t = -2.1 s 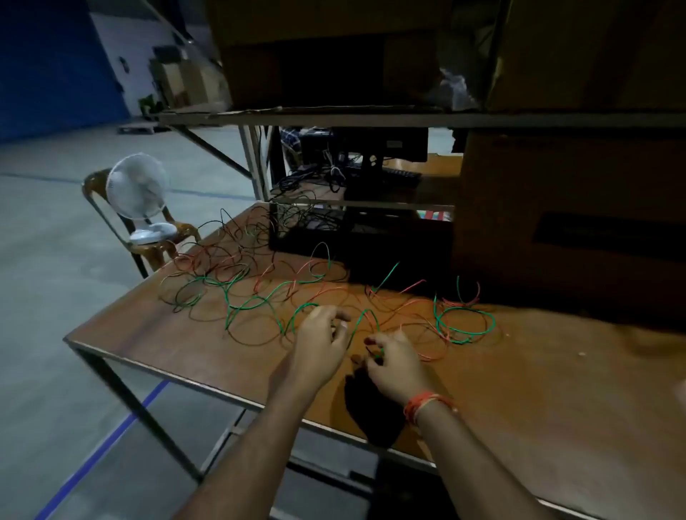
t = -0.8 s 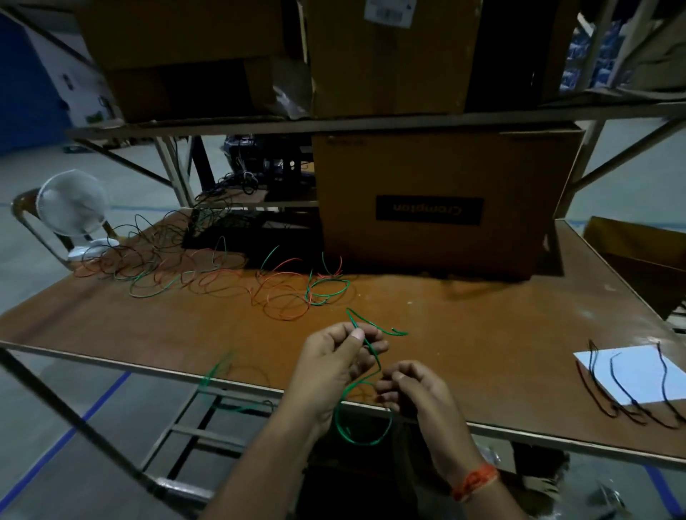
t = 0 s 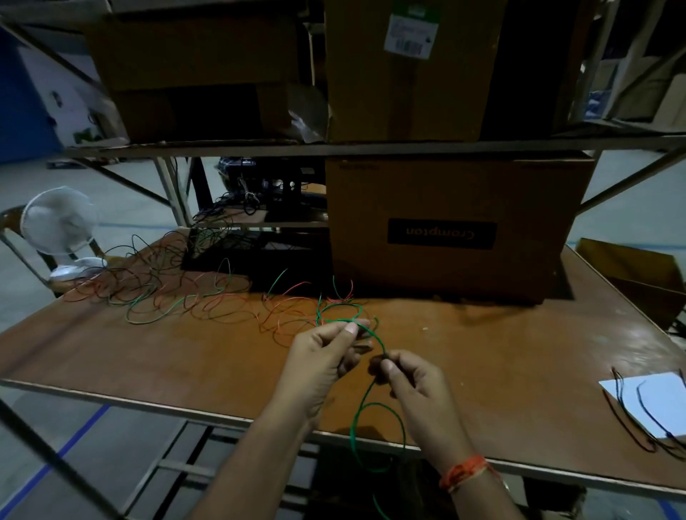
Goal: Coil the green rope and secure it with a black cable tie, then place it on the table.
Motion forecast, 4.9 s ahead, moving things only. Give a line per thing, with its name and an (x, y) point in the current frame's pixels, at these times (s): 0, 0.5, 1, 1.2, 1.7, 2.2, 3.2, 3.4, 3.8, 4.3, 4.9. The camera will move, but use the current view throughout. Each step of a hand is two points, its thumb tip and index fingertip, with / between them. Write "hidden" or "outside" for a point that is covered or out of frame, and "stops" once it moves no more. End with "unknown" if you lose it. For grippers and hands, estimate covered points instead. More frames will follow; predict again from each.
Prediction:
green rope: (373, 381) (390, 366) (363, 371) (352, 386) (343, 396) (340, 411) (322, 399) (317, 379) (319, 362) (332, 378) (352, 473)
left hand: (354, 328)/(368, 326) (326, 331)/(333, 328) (320, 325)/(358, 349) (337, 352)/(352, 359) (325, 353)/(339, 355) (328, 372)/(323, 392) (291, 342)/(304, 349) (275, 335)/(289, 341) (288, 327)/(294, 340) (314, 338)/(316, 359) (334, 426)/(334, 455)
right hand: (381, 364)/(368, 370) (400, 339)/(383, 342) (388, 345)/(375, 339) (376, 355)/(363, 347) (363, 363)/(350, 381) (344, 362)/(345, 389) (350, 443)/(343, 436) (361, 434)/(356, 432) (382, 414)/(369, 410) (382, 411)/(382, 407) (402, 477)/(407, 471)

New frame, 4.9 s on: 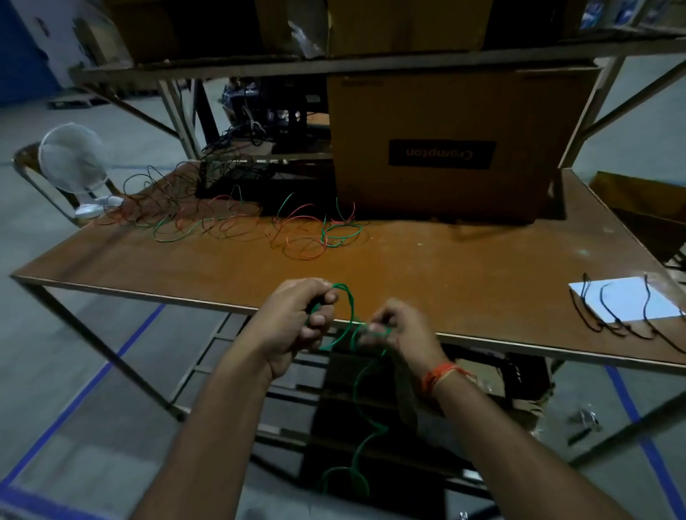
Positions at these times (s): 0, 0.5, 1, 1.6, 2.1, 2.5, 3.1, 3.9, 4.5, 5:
green rope: (345, 330) (320, 355) (293, 394) (293, 391) (286, 425) (292, 410) (293, 425) (331, 389) (400, 321) (408, 310)
left hand: (328, 286)/(327, 300) (291, 325)/(289, 340) (253, 349)/(248, 372) (243, 377)/(235, 401) (246, 384)/(238, 414) (240, 395)/(233, 423) (248, 401)/(243, 425) (317, 322)/(329, 340) (401, 296)/(405, 317) (384, 275)/(388, 289)
right hand: (388, 345)/(392, 341) (374, 354)/(370, 361) (346, 399)/(337, 406) (375, 388)/(353, 379) (344, 449)/(330, 447) (373, 401)/(362, 410) (368, 407)/(359, 427) (358, 433)/(356, 437) (411, 307)/(413, 309) (408, 280)/(410, 284)

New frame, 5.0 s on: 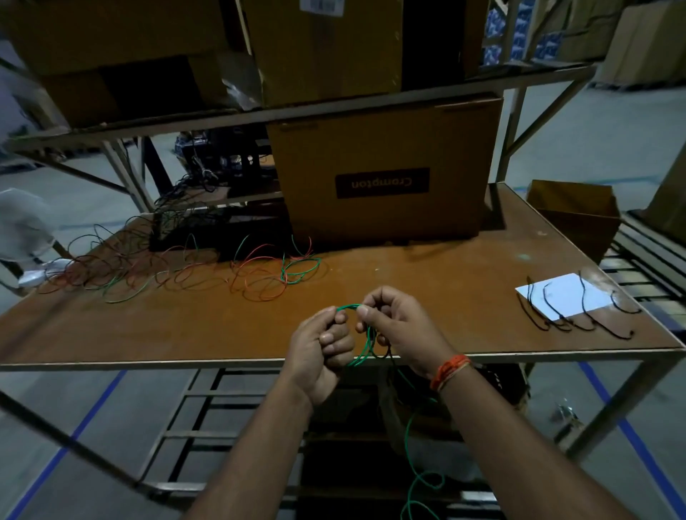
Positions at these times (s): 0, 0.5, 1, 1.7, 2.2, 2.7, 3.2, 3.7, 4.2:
green rope: (362, 339) (320, 316) (312, 320) (319, 331) (334, 333) (315, 339) (300, 334) (295, 338) (294, 339)
left hand: (336, 308)/(340, 322) (296, 296)/(297, 314) (308, 294)/(308, 327) (311, 314)/(306, 333) (317, 330)/(305, 347) (287, 345)/(272, 363) (277, 331)/(268, 349) (282, 324)/(278, 343) (289, 322)/(284, 338)
right hand: (359, 309)/(362, 313) (352, 309)/(348, 300) (337, 311)/(335, 312) (335, 312)/(335, 312) (351, 305)/(351, 311) (404, 259)/(410, 249) (387, 292)/(387, 271) (324, 334)/(305, 310) (301, 341)/(297, 331)

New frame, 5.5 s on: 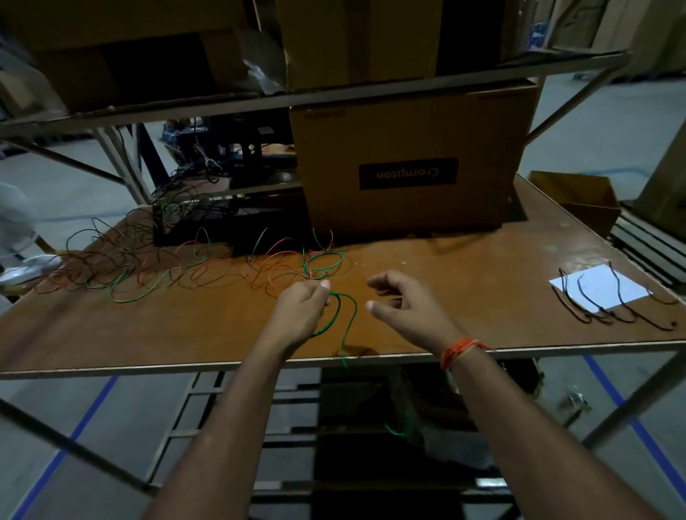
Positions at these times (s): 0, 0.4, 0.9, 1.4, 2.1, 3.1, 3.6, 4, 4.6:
green rope: (337, 318) (325, 332) (389, 401) (387, 413) (399, 408) (403, 426) (351, 404) (392, 440) (401, 439)
left hand: (325, 279)/(324, 306) (306, 290)/(307, 312) (356, 355)/(373, 383) (343, 394)/(351, 421) (383, 372)/(397, 399) (375, 386)/(393, 414) (309, 378)/(320, 391) (357, 383)/(378, 407) (391, 395)/(386, 437)
right hand: (367, 306)/(366, 286) (346, 327)/(344, 329) (394, 379)/(396, 396) (466, 432)/(472, 427) (406, 397)/(415, 392) (409, 398)/(397, 389) (424, 439)/(414, 427) (414, 443)/(410, 434) (433, 425)/(431, 425)

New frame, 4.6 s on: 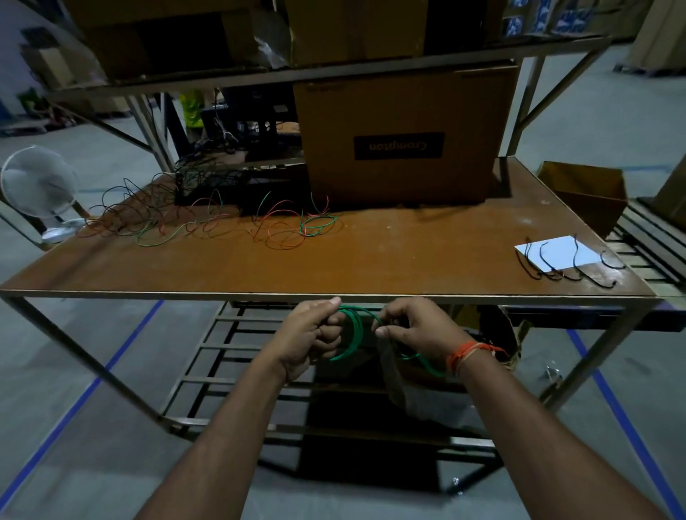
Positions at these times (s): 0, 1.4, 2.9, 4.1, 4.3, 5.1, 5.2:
green rope: (347, 333) (333, 339) (350, 339) (347, 329) (342, 325) (323, 298) (327, 296)
left hand: (341, 298)/(331, 322) (334, 310)/(320, 325) (342, 305)/(332, 322) (336, 309)/(343, 320) (331, 300)/(331, 314) (310, 285)/(311, 288) (320, 285)/(326, 291)
right hand: (378, 332)/(376, 332) (375, 348)/(383, 348) (390, 361)/(399, 365) (356, 316)/(350, 310) (356, 311)/(351, 305) (367, 318)/(363, 316) (352, 315)/(347, 311)

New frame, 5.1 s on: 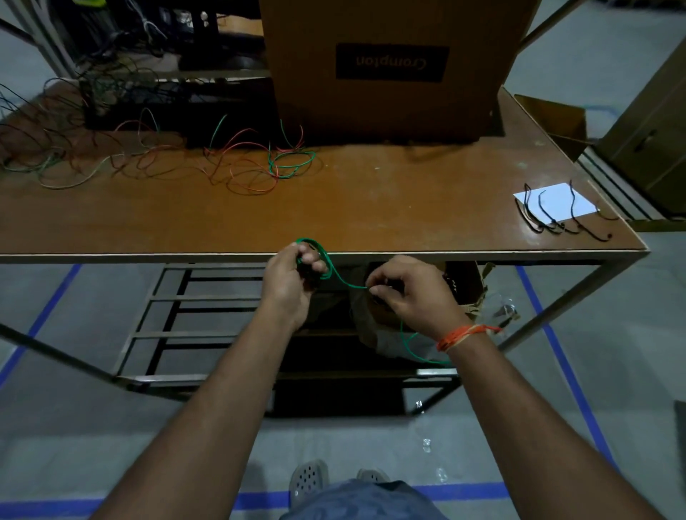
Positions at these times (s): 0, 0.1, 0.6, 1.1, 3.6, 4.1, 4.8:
green rope: (319, 264) (325, 262) (337, 263) (322, 233) (300, 124) (315, 141) (316, 149)
left hand: (300, 246)/(304, 253) (312, 247)/(323, 256) (318, 231)/(323, 254) (306, 204)/(314, 227) (287, 109)/(292, 133) (306, 118)/(311, 140) (305, 128)/(306, 139)
right hand: (374, 287)/(369, 285) (358, 285)/(353, 281) (346, 242)/(352, 244) (337, 217)/(325, 202) (320, 152)/(308, 137) (328, 106)/(329, 110) (383, 73)/(380, 60)

